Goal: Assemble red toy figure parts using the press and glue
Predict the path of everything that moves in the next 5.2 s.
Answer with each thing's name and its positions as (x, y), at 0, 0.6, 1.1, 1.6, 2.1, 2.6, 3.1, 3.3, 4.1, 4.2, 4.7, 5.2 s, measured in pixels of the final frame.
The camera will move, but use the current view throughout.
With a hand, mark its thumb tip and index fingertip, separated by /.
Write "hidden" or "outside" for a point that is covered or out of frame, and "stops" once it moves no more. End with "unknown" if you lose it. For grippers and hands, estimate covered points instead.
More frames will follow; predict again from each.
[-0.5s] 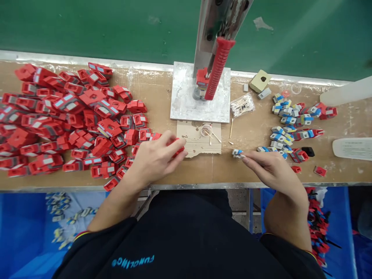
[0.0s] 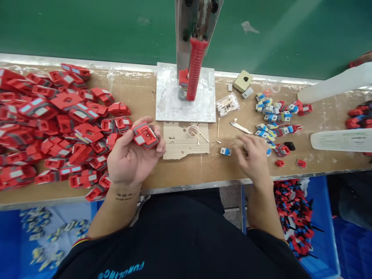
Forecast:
red toy torso: (145, 136) (181, 148) (180, 152) (180, 155) (183, 162) (176, 156) (177, 94) (180, 91) (179, 102) (159, 74) (148, 70) (169, 74)
white, blue and yellow toy waist: (226, 151) (225, 151) (209, 154) (190, 155) (190, 176) (183, 169) (178, 104) (180, 102) (174, 117) (161, 92) (156, 84) hidden
assembled red toy torso with waist: (183, 78) (183, 78) (183, 78) (183, 78) (183, 78) (183, 78) (183, 78) (183, 78) (232, 72) (248, 47) hidden hidden
left hand: (136, 124)/(151, 121) (182, 158)/(179, 141) (182, 161)/(179, 146) (187, 164)/(187, 143) (193, 186)/(182, 153) (189, 183)/(182, 149) (177, 111)/(185, 93) (179, 111)/(188, 93) (171, 125)/(177, 95) (164, 103)/(161, 73) (159, 87)/(149, 69) (174, 91)/(168, 68)
right hand: (232, 144)/(233, 133) (227, 158)/(226, 146) (208, 160)/(210, 149) (196, 160)/(186, 153) (186, 184)/(191, 145) (184, 177)/(181, 147) (207, 110)/(185, 101) unknown

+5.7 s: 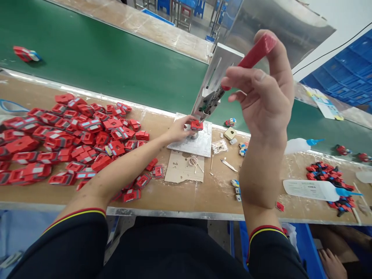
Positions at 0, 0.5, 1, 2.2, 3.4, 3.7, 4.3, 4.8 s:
red press lever handle: (250, 60) (214, 125) (208, 129) (204, 125) stops
red toy torso: (158, 171) (158, 171) (158, 171) (168, 166) (186, 163) (187, 164) (182, 160) (183, 160)
cotton swab: (199, 167) (199, 167) (199, 167) (194, 159) (198, 159) (196, 159) (202, 159) (198, 157)
left hand: (193, 133)/(196, 121) (195, 134)/(197, 123) (197, 133)/(198, 123) (169, 177)/(170, 159) (192, 168)/(191, 158) (192, 169)/(191, 159) (188, 165)/(187, 155) (186, 163)/(188, 156)
right hand: (247, 73)/(256, 35) (219, 141)/(212, 131) (204, 141)/(212, 130) (195, 157)/(192, 161) (202, 159)/(205, 162) (200, 159)/(204, 162) (203, 159)/(206, 163) (203, 158)/(207, 162)

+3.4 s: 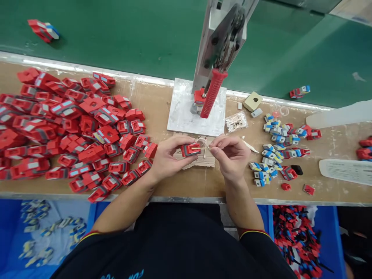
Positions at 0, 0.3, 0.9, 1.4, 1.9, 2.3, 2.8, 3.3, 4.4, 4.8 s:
red toy torso: (191, 150) (191, 151) (185, 145) (186, 144) (185, 144) (181, 140) (186, 139) (195, 152) (189, 156) (188, 154)
white, blue and yellow toy waist: hidden hidden hidden hidden hidden (255, 164) (255, 167) (220, 153) (206, 159) (202, 160)
left hand: (198, 156)/(196, 143) (199, 157)/(197, 145) (193, 151)/(191, 139) (191, 149)/(193, 140) (191, 149)/(193, 141) (186, 145)/(186, 135) (189, 147)/(180, 125) (198, 163)/(196, 144) (198, 171)/(197, 151) (195, 168)/(193, 144)
right hand: (211, 148)/(216, 150) (208, 148)/(214, 150) (213, 145)/(217, 149) (212, 145)/(218, 148) (205, 146)/(211, 149) (212, 145)/(212, 143) (252, 168)/(250, 163) (223, 161)/(219, 150) (194, 159)/(197, 154) (198, 168)/(202, 146)

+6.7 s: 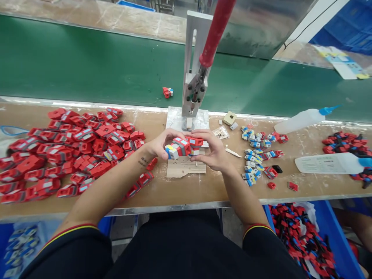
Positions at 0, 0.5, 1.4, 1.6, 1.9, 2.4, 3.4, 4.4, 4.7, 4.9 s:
red toy torso: (196, 142) (228, 106) (250, 113) stops
white, blue and yellow toy waist: (195, 151) (220, 134) (255, 110) stops
red press lever handle: (216, 31) (216, 31) (197, 119) (217, 31) (216, 13) (216, 17) (197, 119) (193, 115) stops
red toy torso: (181, 147) (176, 136) (164, 117) (175, 114) (187, 116) (190, 116) (190, 117) (187, 118) stops
white, blue and yellow toy waist: (171, 152) (173, 144) (167, 124) hidden hidden hidden hidden hidden hidden hidden
left hand: (166, 161)/(183, 147) (176, 153)/(180, 136) (173, 127)/(167, 111) (181, 125)/(177, 111) (188, 125)/(188, 112) (191, 125)/(191, 113) (192, 125)/(192, 114) (181, 128)/(179, 108) (150, 162)/(147, 156) (154, 167)/(157, 165)
right hand: (189, 161)/(191, 136) (223, 112)/(222, 104) (200, 144)/(187, 127) (217, 66)/(211, 8) outside (216, 2)/outside (197, 129)/(207, 121) (200, 134)/(208, 135) (199, 167)/(200, 161) (197, 159)/(196, 158)

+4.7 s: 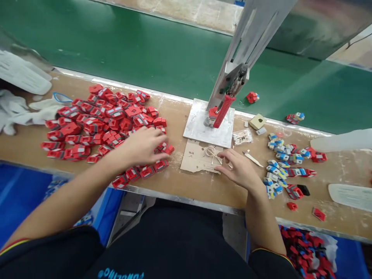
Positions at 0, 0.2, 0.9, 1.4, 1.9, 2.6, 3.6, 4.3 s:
cotton swab: (217, 158) (214, 154) (225, 147) (211, 152) (214, 152) (214, 151) (218, 152) (212, 153)
red toy torso: (167, 151) (171, 149) (196, 138) (203, 150) (200, 149) (197, 145) stops
left hand: (168, 150)/(166, 143) (171, 155)/(173, 154) (195, 138)/(198, 134) (207, 159)/(196, 151) (206, 157)/(195, 150) (201, 153)/(195, 146) stops
right hand: (215, 166)/(217, 160) (214, 157)/(213, 156) (228, 143)/(234, 147) (217, 147)/(224, 154) (219, 149)/(226, 154) (214, 148)/(218, 153) (224, 145)/(231, 151) (213, 147)/(220, 154)

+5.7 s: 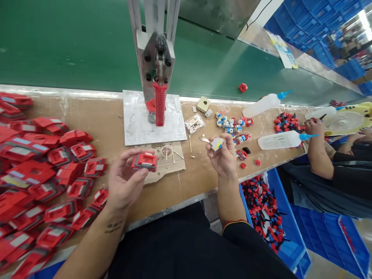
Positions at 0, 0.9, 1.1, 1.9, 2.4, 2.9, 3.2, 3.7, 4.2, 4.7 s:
red press lever handle: (160, 104) (160, 104) (160, 104) (160, 104) (168, 111) hidden hidden hidden hidden hidden
red toy torso: (151, 106) (151, 106) (151, 106) (151, 106) (151, 106) (151, 106) (167, 123) (190, 119) (186, 93) (191, 93)
white, blue and yellow toy waist: hidden hidden hidden hidden hidden hidden (168, 134) (193, 127) (190, 87) (195, 88)
red toy torso: (145, 161) (149, 166) (149, 169) (131, 170) (154, 117) (144, 119) (146, 135) (138, 112) (128, 101) (151, 99)
white, blue and yellow toy waist: (216, 143) (160, 166) (161, 168) (137, 180) (154, 126) (142, 128) (132, 142) (140, 125) (134, 110) hidden
left hand: (149, 167)/(139, 152) (153, 176)/(154, 153) (155, 176)/(158, 154) (152, 177)/(147, 161) (157, 136)/(161, 125) (151, 136)/(155, 123) (143, 156)/(157, 136) (149, 134)/(145, 109) (145, 116)/(133, 93) (158, 114)/(151, 94)
right hand: (223, 141)/(216, 137) (162, 178)/(147, 154) (160, 181)/(148, 160) (162, 183)/(148, 166) (174, 162)/(159, 136) unknown

